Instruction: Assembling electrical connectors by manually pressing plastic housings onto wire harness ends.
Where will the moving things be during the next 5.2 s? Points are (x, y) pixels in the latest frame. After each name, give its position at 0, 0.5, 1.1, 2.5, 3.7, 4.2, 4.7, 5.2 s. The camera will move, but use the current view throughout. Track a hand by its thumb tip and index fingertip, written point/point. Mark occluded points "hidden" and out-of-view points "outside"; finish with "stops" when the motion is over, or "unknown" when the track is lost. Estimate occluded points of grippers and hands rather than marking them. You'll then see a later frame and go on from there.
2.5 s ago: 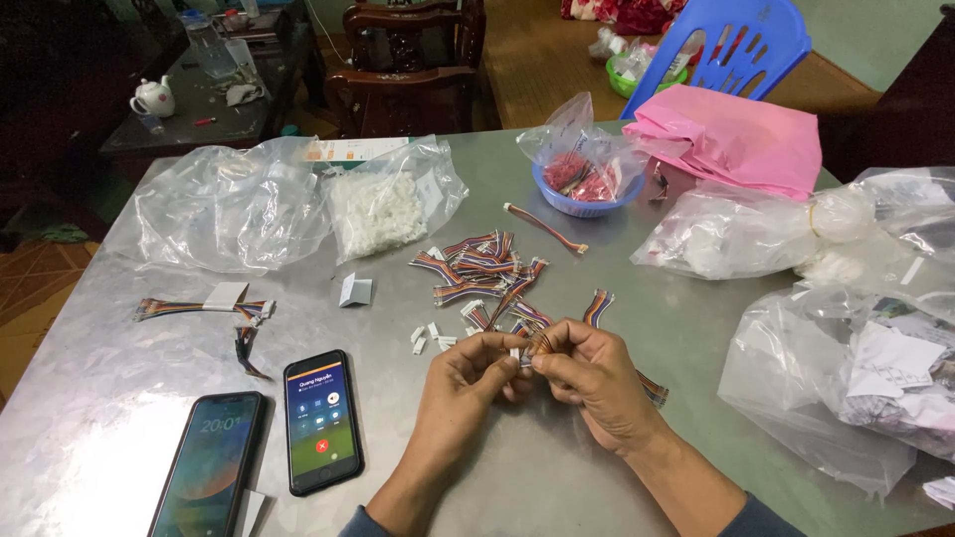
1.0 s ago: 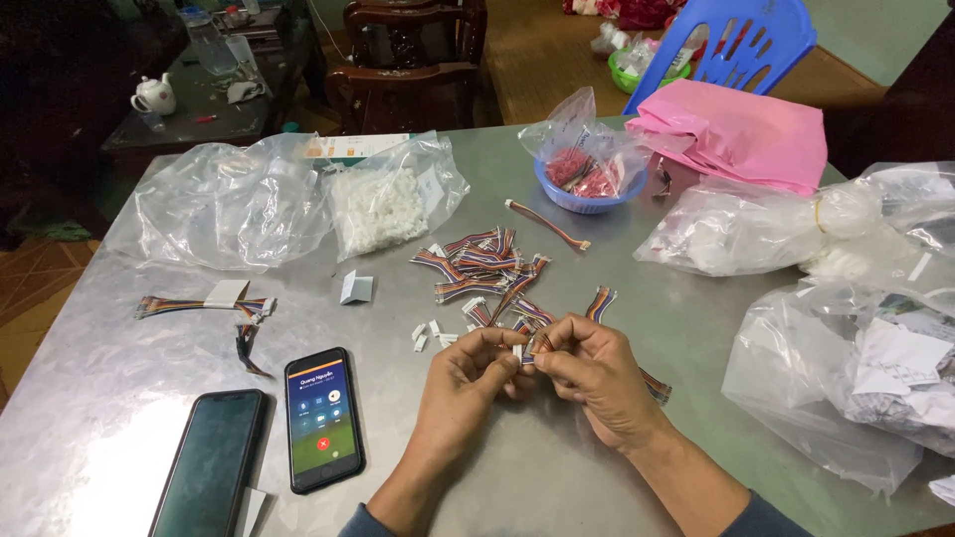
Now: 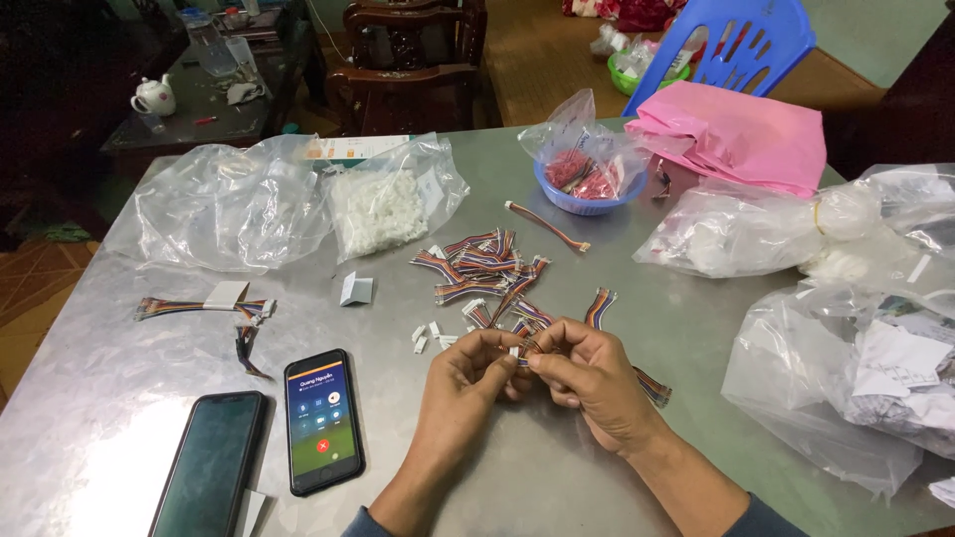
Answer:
multicolored ribbon wire harness: (533, 348) (537, 345) (535, 345) (537, 344) (531, 349) (554, 372) (553, 374) (546, 370)

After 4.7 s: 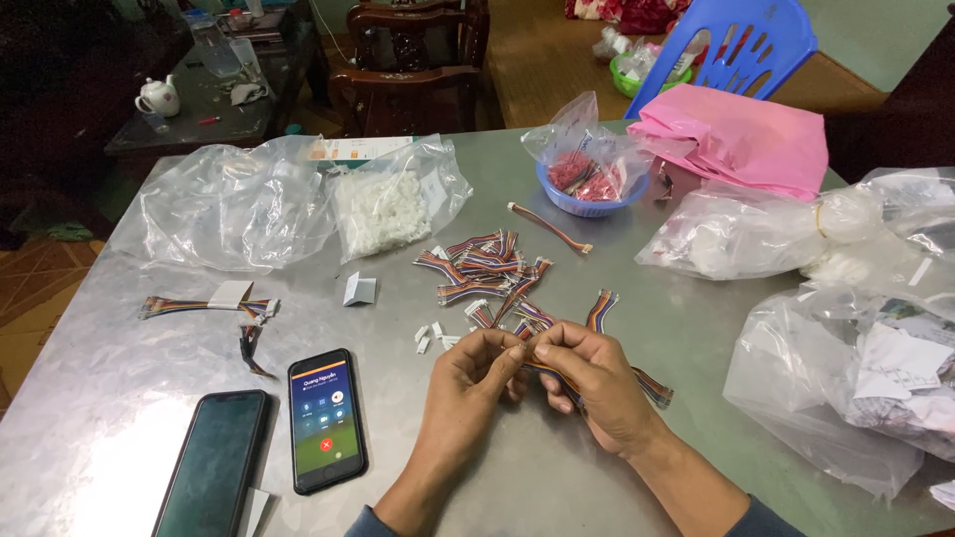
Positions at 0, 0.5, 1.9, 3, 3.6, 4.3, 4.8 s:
multicolored ribbon wire harness: (555, 374) (548, 371) (531, 345) (538, 345) (534, 347) (533, 358) (533, 359)

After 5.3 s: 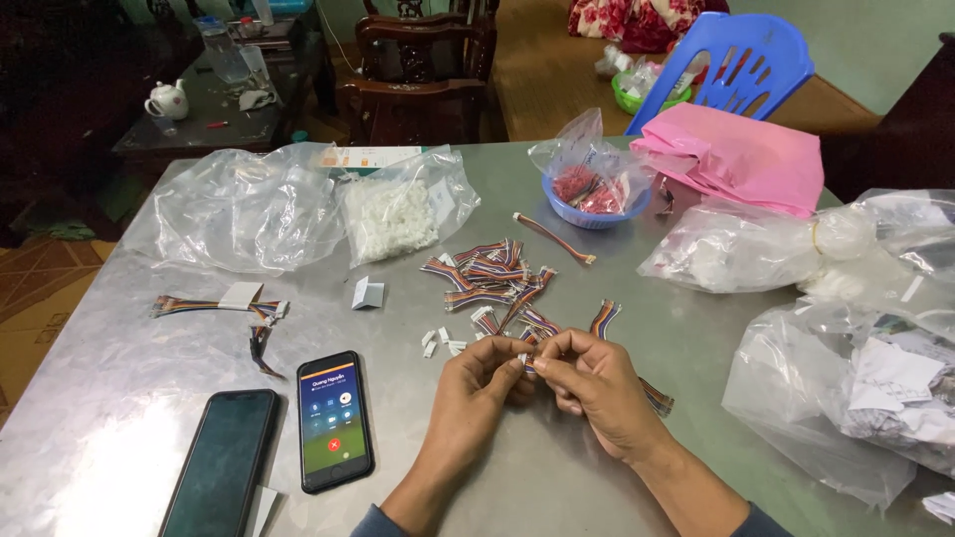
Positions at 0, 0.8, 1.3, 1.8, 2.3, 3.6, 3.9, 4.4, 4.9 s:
multicolored ribbon wire harness: (537, 362) (621, 363) (615, 333) (624, 332) (648, 345) stops
small white connector housing: (522, 359) (583, 374) (581, 327) (595, 331) hidden hidden hidden hidden hidden
multicolored ribbon wire harness: hidden (551, 330) (551, 330) (551, 330) (553, 329) (538, 339) (589, 331) (567, 328) (560, 339)
left hand: (521, 360)/(536, 357) (457, 357)/(462, 311) (478, 373)/(488, 337) (508, 370)/(509, 347) (472, 351)/(499, 328) (526, 358)/(529, 378) (532, 417)/(541, 398) (528, 370)/(516, 381) (515, 358)/(524, 353)
right hand: (535, 361)/(547, 371) (588, 373)/(601, 380) (591, 330)/(595, 335) (607, 337)/(591, 323) (553, 348)/(546, 317) (539, 342)/(531, 339) (574, 308)/(576, 322) (553, 335)/(559, 339) (538, 353)/(542, 351)

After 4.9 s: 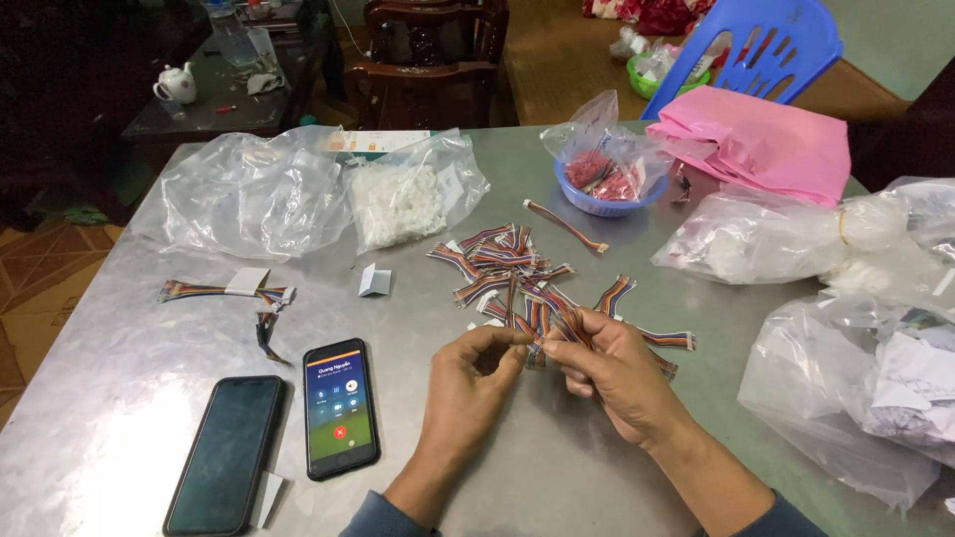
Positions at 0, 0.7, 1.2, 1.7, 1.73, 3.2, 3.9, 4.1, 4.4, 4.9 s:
multicolored ribbon wire harness: (569, 330) (548, 334) (548, 334) (552, 339) (552, 339) (555, 348) (555, 351) (552, 343) stops
small white connector housing: hidden (512, 345) (514, 343) hidden hidden (521, 338) (521, 343) stops
right hand: (546, 343)/(550, 342) (541, 343)/(531, 338) (546, 344)/(547, 346) (538, 350)/(548, 357) (539, 349)/(546, 355) (539, 355)/(540, 360) (538, 353)/(541, 357) (539, 351)/(546, 355) (543, 350)/(547, 348) (546, 359)/(552, 357)

